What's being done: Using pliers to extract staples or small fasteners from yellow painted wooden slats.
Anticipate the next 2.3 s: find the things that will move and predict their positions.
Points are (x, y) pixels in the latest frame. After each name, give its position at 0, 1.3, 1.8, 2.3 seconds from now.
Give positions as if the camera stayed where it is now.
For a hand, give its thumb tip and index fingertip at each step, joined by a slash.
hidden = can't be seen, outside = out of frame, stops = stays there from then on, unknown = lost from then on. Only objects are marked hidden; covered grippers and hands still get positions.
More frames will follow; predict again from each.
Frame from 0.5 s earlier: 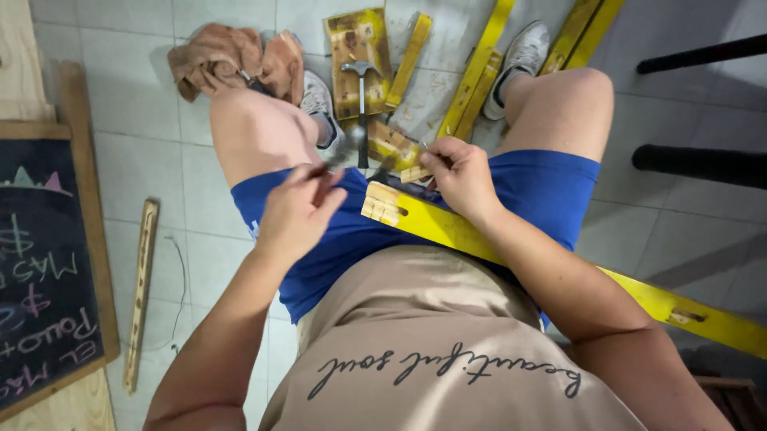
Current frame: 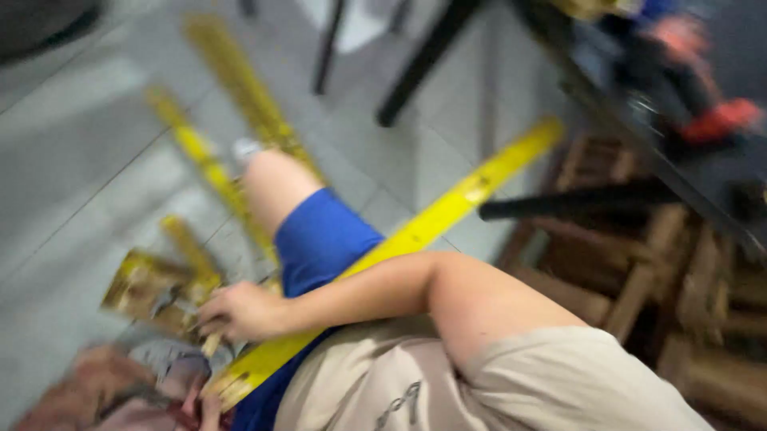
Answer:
long yellow wooden slat: (393, 248) (376, 248) (403, 231) (391, 225)
red-handled pliers: (162, 403) (135, 354) (164, 342) (157, 360)
small wood fragment: (212, 344) (656, 110) hidden hidden
left hand: (212, 387)/(201, 375) (186, 342)/(187, 334) (210, 325)/(203, 317) (175, 341)/(194, 341)
right hand: (218, 327)/(209, 323) (671, 105)/(676, 97) (462, 129)/(480, 112) (427, 238)/(407, 205)

